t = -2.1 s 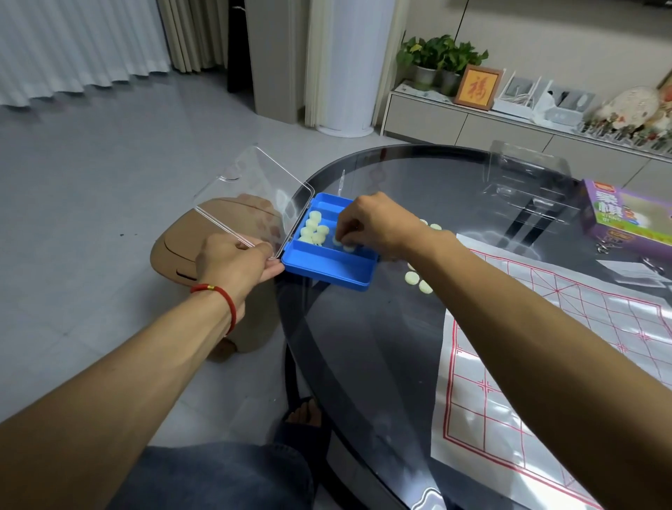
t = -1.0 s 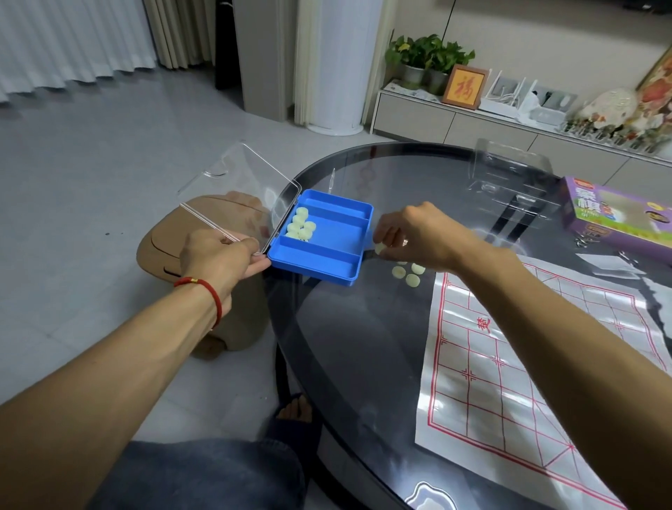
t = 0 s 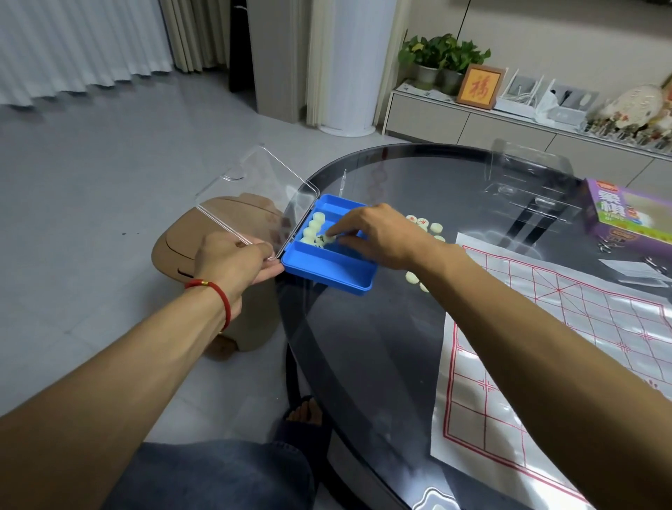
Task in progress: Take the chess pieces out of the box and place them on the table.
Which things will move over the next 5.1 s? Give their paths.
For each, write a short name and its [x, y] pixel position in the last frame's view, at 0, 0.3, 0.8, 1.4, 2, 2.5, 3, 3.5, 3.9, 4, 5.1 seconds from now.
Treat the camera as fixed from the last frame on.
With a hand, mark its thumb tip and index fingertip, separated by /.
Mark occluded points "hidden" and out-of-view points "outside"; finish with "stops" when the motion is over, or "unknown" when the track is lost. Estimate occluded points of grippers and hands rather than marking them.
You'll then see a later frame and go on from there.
pale chess piece with black character: [329, 239] [352, 246] [350, 246] [410, 298] [408, 289] stops
pale chess piece with black character: hidden hidden hidden hidden hidden [355, 254] [394, 243] [382, 272] hidden hidden [387, 273]
pale chess piece with black character: hidden [323, 241] [323, 241] [323, 241] [344, 245] [360, 248] [397, 240] hidden hidden hidden [400, 277]
right hand: [339, 237]/[330, 235] [355, 241]/[348, 237] [353, 244]/[347, 238] [413, 302]/[403, 290] [341, 238]/[319, 241] [358, 254]/[343, 242] [398, 248]/[392, 237] [383, 273]/[377, 264] [344, 239]/[327, 235] [331, 237]/[310, 238] [374, 223]/[363, 218]

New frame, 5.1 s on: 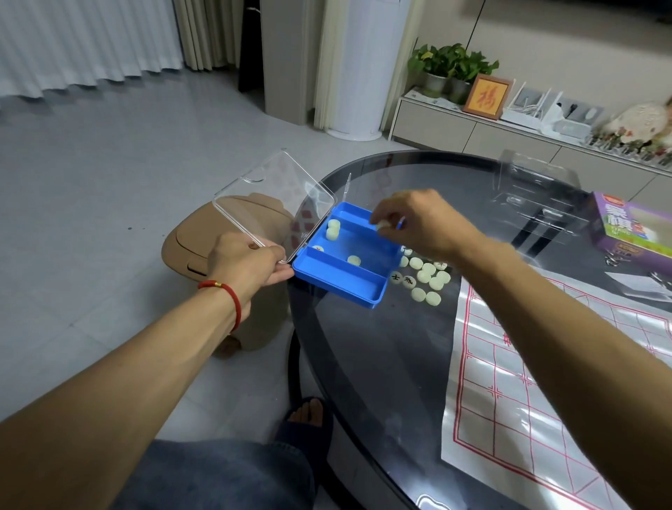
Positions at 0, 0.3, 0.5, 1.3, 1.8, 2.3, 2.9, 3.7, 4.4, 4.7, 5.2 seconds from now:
blue plastic box with clear lid: [345, 253] [347, 254] [348, 253] [347, 252] [342, 253] [345, 253] [337, 245] [333, 241] [338, 250] stops
pale round chess piece: [384, 224] [460, 222] [456, 236] [457, 235] [457, 235] [457, 235] hidden hidden hidden hidden hidden
pale round chess piece: [332, 233] [332, 233] [332, 233] [332, 233] [338, 235] [358, 246] [412, 244] [391, 262] stops
pale round chess piece: [334, 225] [334, 225] [334, 225] [334, 225] [348, 231] [362, 237] [347, 228] [347, 228] [357, 236] [360, 238] [356, 243]
left hand: [277, 255]/[278, 252] [277, 254]/[278, 253] [278, 254]/[278, 252] [278, 256]/[280, 253] [277, 256]/[279, 253] [279, 255]/[281, 252] [265, 249]/[266, 246] [264, 250]/[264, 245] [269, 253]/[270, 249] stops
right hand: [386, 227]/[375, 222] [458, 226]/[454, 215] [457, 238]/[454, 227] [455, 203]/[442, 201] [343, 238]/[336, 231] [358, 249]/[349, 233] [413, 244]/[409, 235] [395, 236]/[395, 229] [361, 238]/[351, 232] [370, 242]/[361, 233] [362, 244]/[355, 237]

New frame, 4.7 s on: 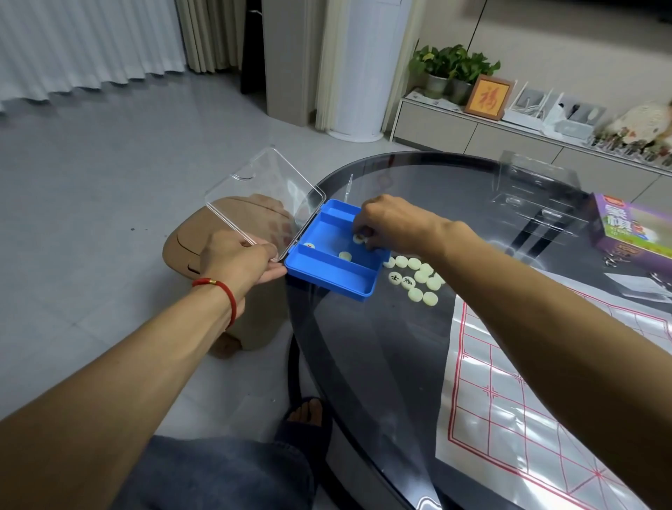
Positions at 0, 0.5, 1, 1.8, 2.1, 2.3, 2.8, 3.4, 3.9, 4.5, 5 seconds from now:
blue plastic box with clear lid: [336, 249] [336, 250] [335, 249] [319, 238] [321, 239] [326, 244] [330, 248] [329, 248] [328, 248] [334, 248] [334, 248]
pale round chess piece: [358, 239] [354, 243] [350, 245] [383, 239] [383, 241] hidden hidden hidden hidden hidden hidden
pale round chess piece: [344, 256] [344, 256] [344, 256] [344, 256] [344, 256] [344, 256] [343, 252] [341, 247] [343, 245] [404, 216] [405, 223]
pale chess piece with red character: [309, 245] [309, 245] [309, 245] [309, 245] [309, 245] [309, 245] [309, 245] [337, 242] [343, 242] [403, 216] [404, 223]
left hand: [269, 253]/[268, 248] [270, 252]/[270, 248] [269, 250]/[270, 246] [252, 247]/[249, 240] [256, 246]/[253, 241] [261, 251]/[260, 245] stops
right hand: [369, 242]/[360, 234] [361, 244]/[354, 237] [349, 248]/[344, 241] [384, 240]/[385, 233] [381, 229]/[386, 226] [353, 241]/[342, 233] [317, 244]/[304, 237] [335, 246]/[326, 238] [334, 248]/[333, 244] [403, 217]/[403, 219] [401, 224]/[397, 221]

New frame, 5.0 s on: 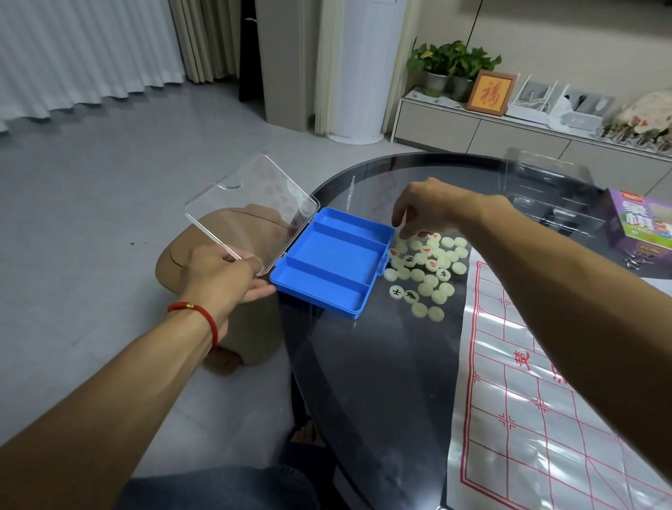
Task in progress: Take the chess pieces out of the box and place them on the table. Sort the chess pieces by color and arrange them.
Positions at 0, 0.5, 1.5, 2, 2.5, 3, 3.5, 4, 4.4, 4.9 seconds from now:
blue plastic box with clear lid: [331, 262] [330, 261] [328, 255] [319, 232] [508, 241] [619, 246] [635, 254] [500, 174] [467, 157] [456, 167]
left hand: [256, 267]/[255, 260] [255, 267]/[255, 262] [259, 260]/[255, 249] [239, 252]/[229, 231] [437, 240]/[445, 182] [566, 268]/[591, 244] [589, 292]/[581, 218] [475, 193]/[458, 173] [442, 156]/[437, 144] [432, 168]/[416, 168]
right hand: [402, 233]/[398, 229] [405, 228]/[400, 223] [427, 202]/[414, 199] [472, 248]/[456, 236] [555, 247]/[530, 233] outside/[628, 237] outside/[661, 257] [660, 257]/[631, 246] [613, 302]/[595, 288] [593, 322]/[572, 293]

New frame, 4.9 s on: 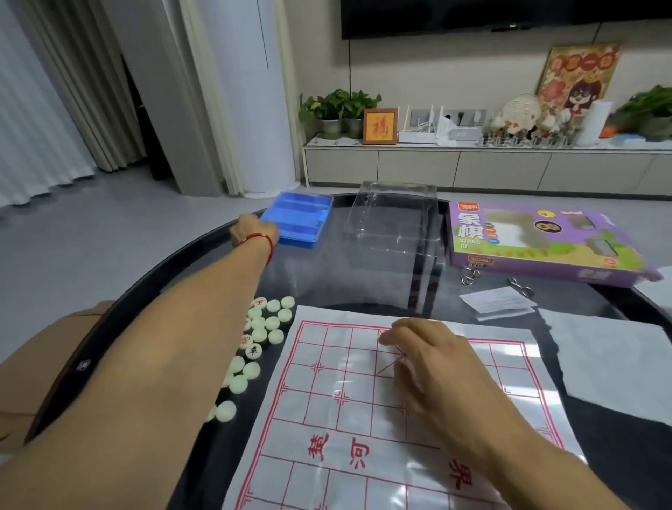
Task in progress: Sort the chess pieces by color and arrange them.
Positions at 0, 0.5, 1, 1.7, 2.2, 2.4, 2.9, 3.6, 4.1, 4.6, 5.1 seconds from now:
pale chess piece with black character: [209, 412] [209, 412] hidden hidden [177, 446] [179, 436] [167, 441] hidden hidden hidden hidden
pale chess piece with black character: [187, 393] [187, 393] [187, 393] [187, 393] [187, 393] [187, 393] [187, 393] [187, 393] [164, 392] [150, 400] [133, 409]
pale chess piece with black character: [203, 394] [203, 394] [203, 394] [203, 394] [203, 394] [203, 394] [203, 394] [203, 394] [179, 397] [156, 406] [141, 417]
pale chess piece with red character: [225, 411] [225, 411] [225, 411] [223, 412] [223, 431] [220, 425] [220, 432] outside stops
pale chess piece with black character: hidden hidden hidden hidden hidden hidden hidden hidden [227, 391] [211, 444] [183, 431]
pale chess piece with red character: hidden hidden hidden hidden hidden hidden hidden [203, 394] [203, 394] [203, 394] [214, 386]
left hand: [270, 225]/[260, 226] [211, 332]/[236, 318] [196, 446]/[210, 405] [201, 441]/[198, 444] [164, 426]/[178, 424] [162, 417]/[180, 415] [157, 417]/[171, 407] [149, 409]/[179, 379] [123, 440]/[178, 392] [116, 413]/[159, 391] [179, 428]/[182, 419]
right hand: [402, 371]/[380, 341] [342, 408]/[323, 372] outside/[240, 462] [222, 432]/[226, 413] [214, 424]/[232, 435] [220, 417]/[244, 436] [208, 430]/[228, 429] [175, 474]/[174, 460] [236, 418]/[227, 388] [204, 453]/[203, 429] [193, 411]/[191, 422]

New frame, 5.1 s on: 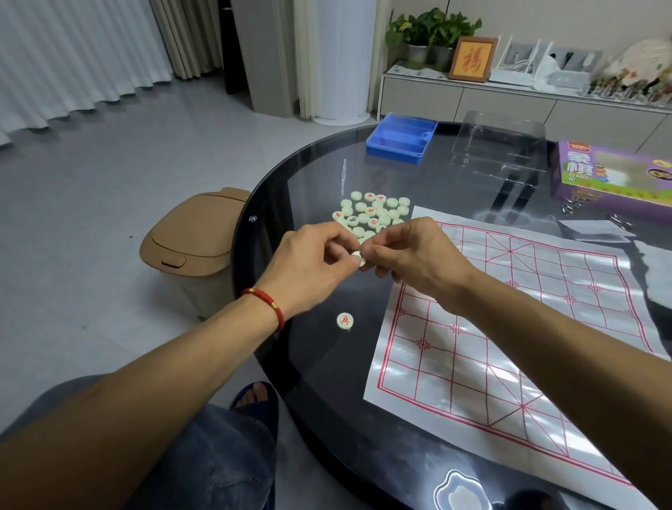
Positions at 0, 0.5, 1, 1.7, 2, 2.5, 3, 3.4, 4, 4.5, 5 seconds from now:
pale chess piece with black character: [358, 259] [304, 262] hidden hidden hidden hidden hidden hidden [302, 254] [302, 254] hidden
pale chess piece with red character: [362, 243] [362, 243] [358, 267] [328, 312] [333, 331] stops
pale chess piece with black character: hidden hidden hidden [377, 243] [373, 267] [334, 273] [316, 261] [314, 262] [314, 262] [314, 262] hidden
pale chess piece with black character: hidden hidden hidden hidden hidden hidden [387, 233] [379, 261] [291, 251] [296, 265] hidden
pale round chess piece: hidden hidden hidden [362, 243] [362, 243] [362, 243] [362, 243] [362, 243] [362, 243] [360, 262] [344, 259]
left hand: [358, 255]/[360, 250] [303, 256]/[305, 257] [324, 243]/[331, 244] [332, 309]/[329, 307] [335, 313]/[335, 317] [331, 267]/[331, 269] [313, 251]/[314, 255] [312, 250]/[312, 254] [288, 242]/[297, 244] [286, 254]/[292, 261] [338, 260]/[338, 257]
right hand: [365, 248]/[361, 256] [373, 257]/[359, 239] [361, 254]/[359, 261] [385, 248]/[380, 247] [373, 264]/[377, 264] [360, 256]/[359, 259] [373, 247]/[372, 241] [384, 249]/[377, 251] [369, 252]/[361, 234] [368, 249]/[365, 256] [346, 248]/[346, 258]

